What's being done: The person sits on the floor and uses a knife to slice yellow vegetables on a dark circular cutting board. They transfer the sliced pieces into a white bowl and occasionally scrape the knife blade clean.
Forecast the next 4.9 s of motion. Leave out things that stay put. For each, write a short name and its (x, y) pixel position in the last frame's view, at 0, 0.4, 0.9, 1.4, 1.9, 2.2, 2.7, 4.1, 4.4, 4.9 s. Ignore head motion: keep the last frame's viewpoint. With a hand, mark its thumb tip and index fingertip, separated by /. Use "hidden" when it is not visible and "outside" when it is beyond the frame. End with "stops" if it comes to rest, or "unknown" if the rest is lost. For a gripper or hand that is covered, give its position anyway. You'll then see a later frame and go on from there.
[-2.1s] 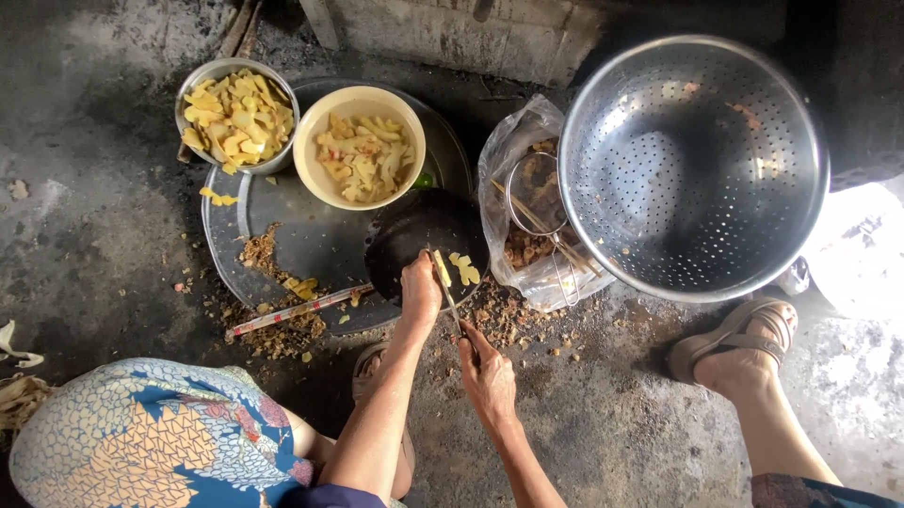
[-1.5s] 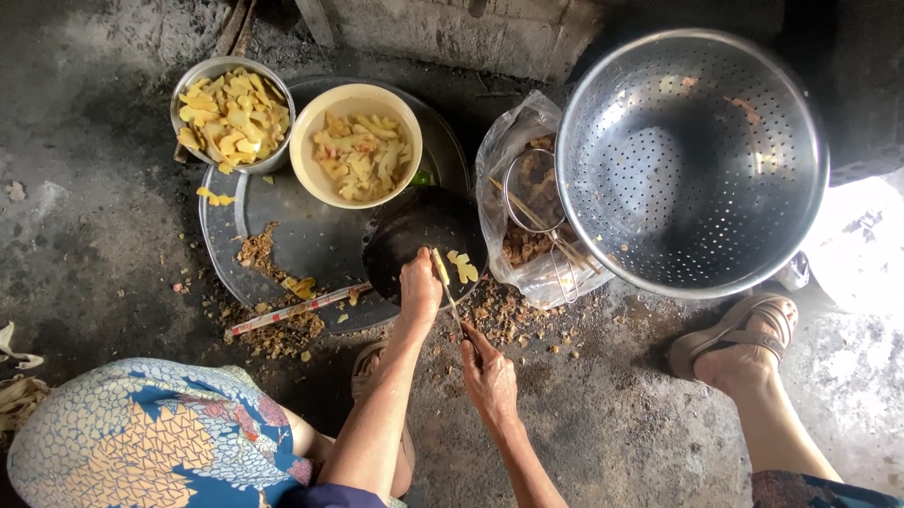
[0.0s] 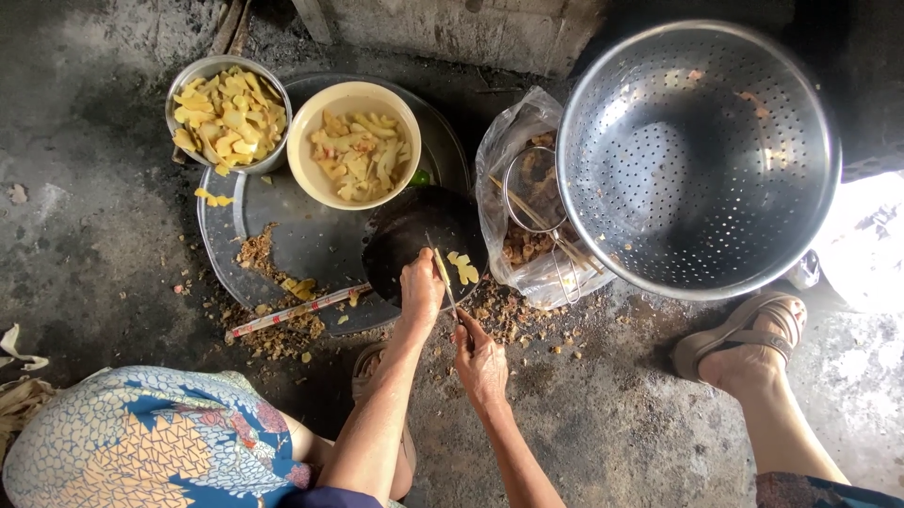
kitchen knife with dark handle: (453, 305) (454, 304) (452, 297) (458, 297) (463, 322) stops
right hand: (457, 325)/(453, 310) (459, 320)/(454, 307) (456, 313)/(452, 299) (466, 313)/(466, 302) (470, 342)/(466, 325) (471, 340)/(465, 323) (474, 335)/(469, 328) (467, 344)/(468, 327) stops

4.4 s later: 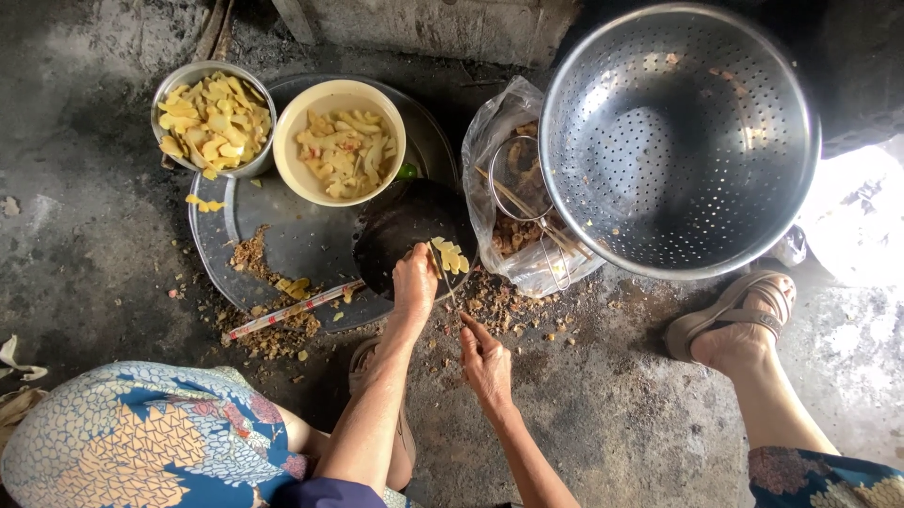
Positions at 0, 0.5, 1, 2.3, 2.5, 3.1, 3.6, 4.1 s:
kitchen knife with dark handle: (458, 310) (453, 314) (452, 313) (449, 304) (447, 294) (451, 303) (445, 297) (478, 293)
right hand: (462, 332)/(462, 312) (458, 336)/(459, 319) (456, 334)/(456, 318) (452, 316)/(446, 303) (451, 305)/(444, 294) (454, 310)/(451, 306) (450, 314)/(449, 300) (478, 310)/(480, 293)

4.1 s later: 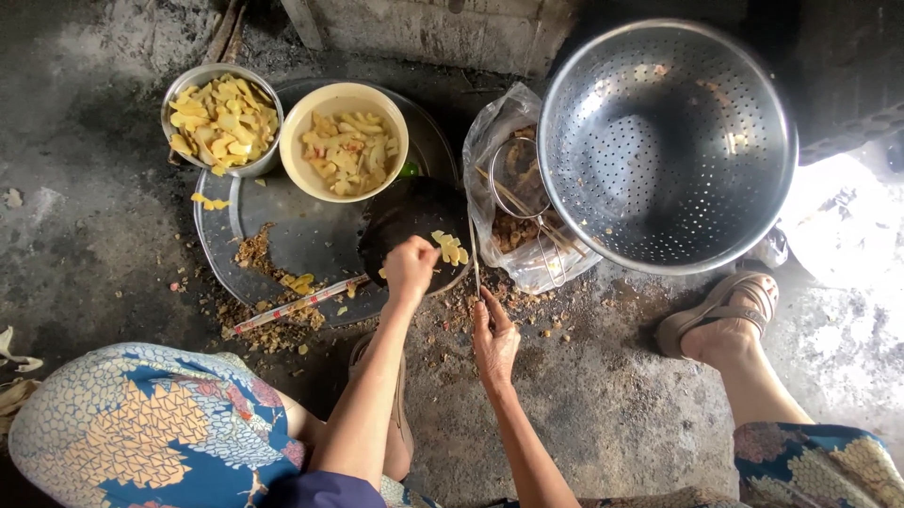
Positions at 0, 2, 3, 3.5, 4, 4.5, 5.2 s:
bunch of thin ginger slices: (449, 248) hidden (393, 202) hidden hidden hidden hidden
thick yellow ginger slice: hidden hidden (416, 256) (416, 256) (425, 260) (419, 250) (439, 215)
left hand: (440, 253)/(431, 257) (430, 223)/(452, 230) (394, 211)/(390, 204) (362, 204)/(360, 209) (425, 254)/(414, 257) (417, 254)/(417, 256) (434, 212)/(427, 205)
right hand: (478, 304)/(480, 288) (486, 316)/(489, 300) (481, 316)/(486, 298) (474, 317)/(481, 298) (471, 319)/(476, 300) (465, 312)/(466, 301) (482, 292)/(490, 282)

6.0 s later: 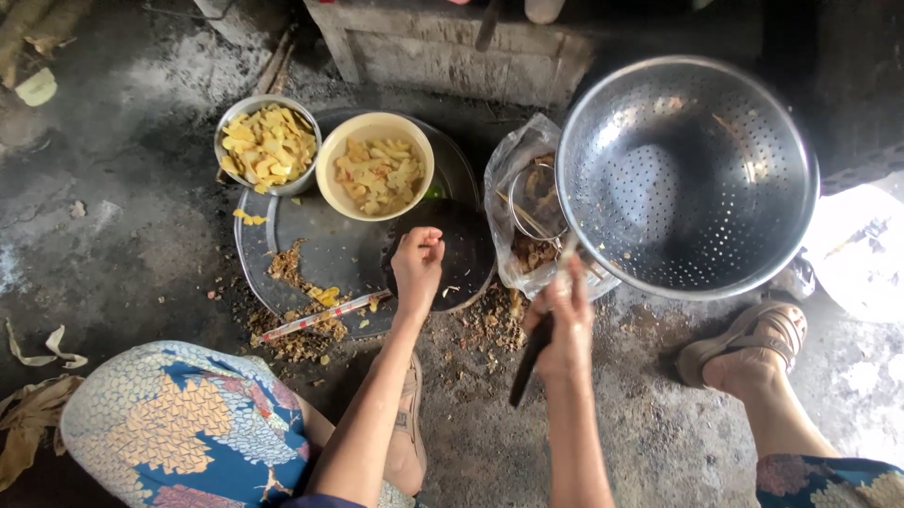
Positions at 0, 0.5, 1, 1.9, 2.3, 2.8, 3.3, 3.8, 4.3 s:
kitchen knife with dark handle: (545, 313) (631, 309) (617, 312) (592, 299) (509, 322) stops
thick yellow ginger slice: hidden hidden hidden (515, 307) (468, 258) (485, 252) (478, 246) (477, 253) (479, 254)
left hand: (449, 242)/(449, 235) (513, 319)/(520, 311) (501, 312)/(514, 305) (514, 319)/(514, 319) (480, 276)/(478, 266) (483, 278)/(482, 259) (480, 270)/(479, 246) (480, 268)/(472, 262) (480, 265)/(473, 265)
right hand: (557, 273)/(560, 254) (638, 292)/(638, 268) (621, 299)/(623, 277) (600, 281)/(607, 263) (504, 293)/(512, 263) (507, 295)/(492, 263) (510, 300)/(486, 276) (522, 303)/(495, 330) (523, 310)/(485, 310)

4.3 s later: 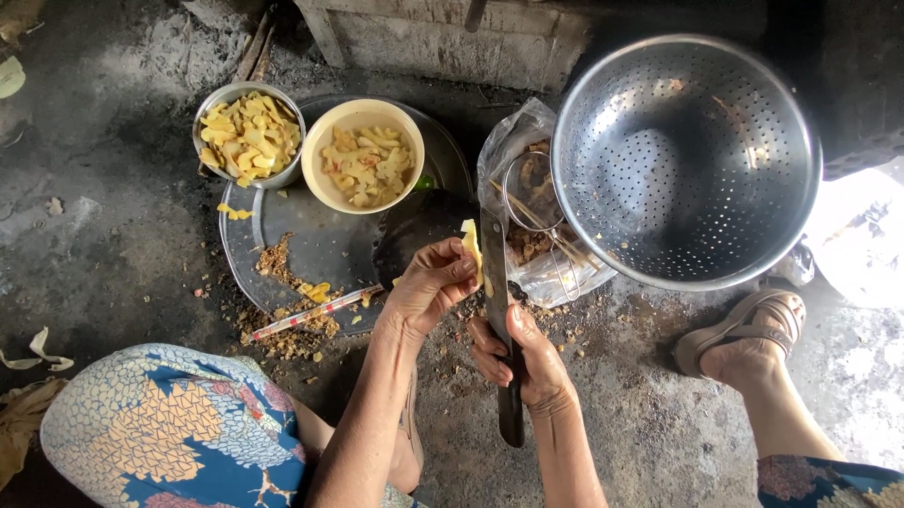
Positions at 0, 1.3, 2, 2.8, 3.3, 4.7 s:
thick yellow ginger slice: (472, 247) (471, 255) (474, 255) (478, 259) (478, 263) (499, 273)
left hand: (473, 258)/(466, 258) (470, 259)/(466, 257) (476, 262)/(469, 260) (473, 258)/(471, 252) (476, 261)/(472, 258) (504, 277)/(497, 272)
right hand: (518, 305)/(479, 305) (509, 309)/(484, 266) (512, 305)/(489, 267) (511, 308)/(487, 263) (513, 306)/(488, 266) (505, 296)/(504, 258)

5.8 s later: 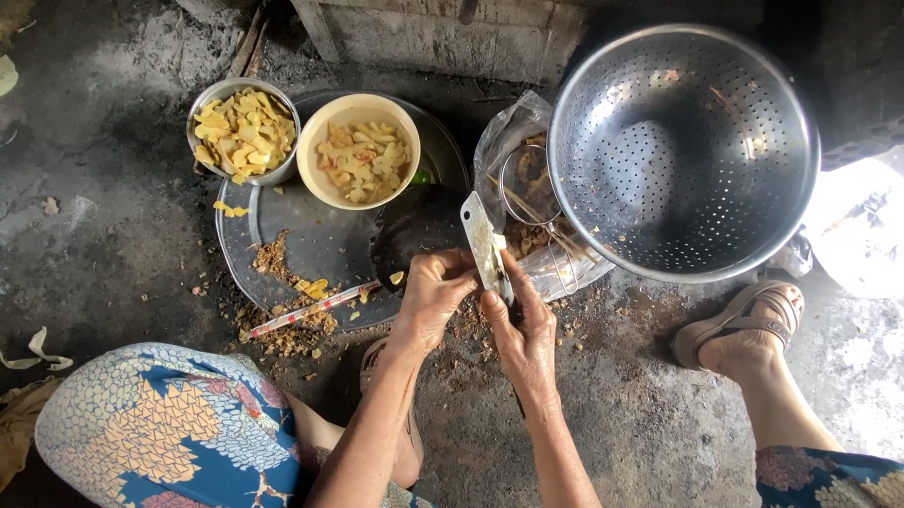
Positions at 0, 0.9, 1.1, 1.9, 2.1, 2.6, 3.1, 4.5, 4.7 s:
kitchen knife with dark handle: (501, 296) (482, 304) (473, 310) (454, 309) (453, 310) (456, 304) (459, 306) (483, 314) (492, 317)
thick yellow ginger slice: (492, 254) (416, 225) (370, 165) hidden hidden hidden hidden hidden hidden
small ginger scrap: hidden hidden (404, 268) (415, 276) (415, 275) (415, 238) (447, 257) (442, 271) (434, 252)
left hand: (492, 273)/(488, 263) (420, 240)/(418, 229) (381, 186)/(369, 176) (414, 272)/(403, 264) (418, 279)/(411, 271) (412, 242)/(415, 234) (451, 260)/(449, 268) (439, 269)/(441, 260) (432, 264)/(432, 247)
right hand: (489, 296)/(504, 253) (495, 267)/(477, 251) (485, 272)/(470, 257) (446, 275)/(451, 265) (446, 276)/(449, 266) (455, 266)/(449, 258) (457, 269)/(449, 267) (465, 309)/(471, 285) (478, 306)/(482, 296)

